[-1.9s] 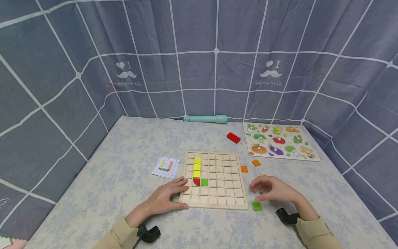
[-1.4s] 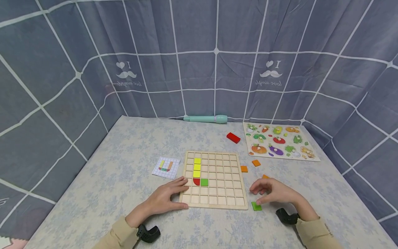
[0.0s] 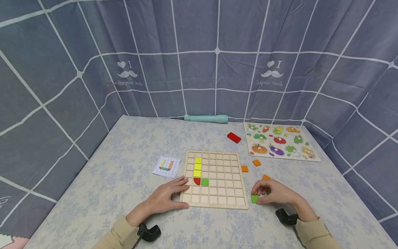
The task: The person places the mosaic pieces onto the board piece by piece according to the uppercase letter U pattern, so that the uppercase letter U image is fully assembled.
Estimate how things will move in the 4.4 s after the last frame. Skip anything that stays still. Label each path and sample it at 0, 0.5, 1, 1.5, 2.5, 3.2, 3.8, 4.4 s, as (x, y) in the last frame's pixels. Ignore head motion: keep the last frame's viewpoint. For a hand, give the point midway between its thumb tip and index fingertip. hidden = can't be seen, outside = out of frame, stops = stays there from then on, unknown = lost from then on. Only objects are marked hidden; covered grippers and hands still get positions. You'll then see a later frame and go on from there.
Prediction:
green square tile: (255, 199) (254, 196) (241, 185) (219, 179) (213, 183) stops
right hand: (253, 199) (252, 197) (239, 186) (215, 180) (209, 184) (243, 172) (267, 177) (269, 182)

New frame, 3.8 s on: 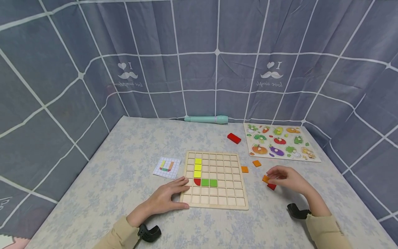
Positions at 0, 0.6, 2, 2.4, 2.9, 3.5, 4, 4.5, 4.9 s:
red quarter-circle tile: (272, 187) (271, 186) (274, 187) (274, 189) (265, 186) (239, 182) (225, 180) (221, 182) (221, 183)
right hand: (266, 178) (269, 182) (271, 188) (272, 191) (263, 186) (238, 180) (225, 180) stops

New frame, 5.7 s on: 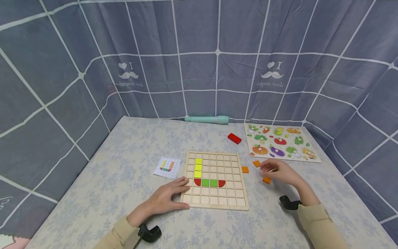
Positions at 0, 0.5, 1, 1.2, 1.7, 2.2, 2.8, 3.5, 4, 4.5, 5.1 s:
orange square tile: (267, 180) (267, 180) (267, 179) (267, 180) (266, 179) (260, 174) (235, 171) (223, 174) stops
right hand: (259, 171) (263, 175) (263, 179) (264, 179) (264, 180) (258, 175) (233, 172) (221, 176) (220, 176) (230, 165) (244, 166)

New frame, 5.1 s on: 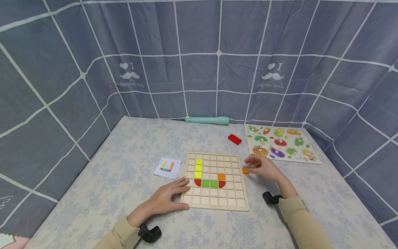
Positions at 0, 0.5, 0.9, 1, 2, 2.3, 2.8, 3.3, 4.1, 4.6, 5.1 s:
orange square tile: (245, 171) (245, 170) (245, 170) (245, 171) (238, 167) (232, 169) (224, 169) stops
right hand: (244, 167) (244, 170) (244, 170) (244, 171) (237, 168) (230, 169) (223, 170) (220, 170) (224, 163) (243, 156) (254, 159)

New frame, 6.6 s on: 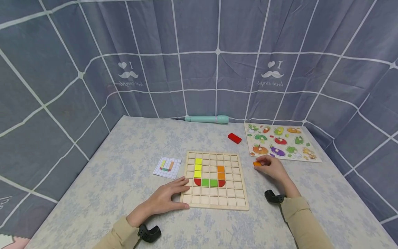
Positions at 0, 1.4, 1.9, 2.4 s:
orange square tile: (257, 164) (222, 160) (220, 162) hidden
right hand: (254, 163) (219, 158) (217, 160) unknown

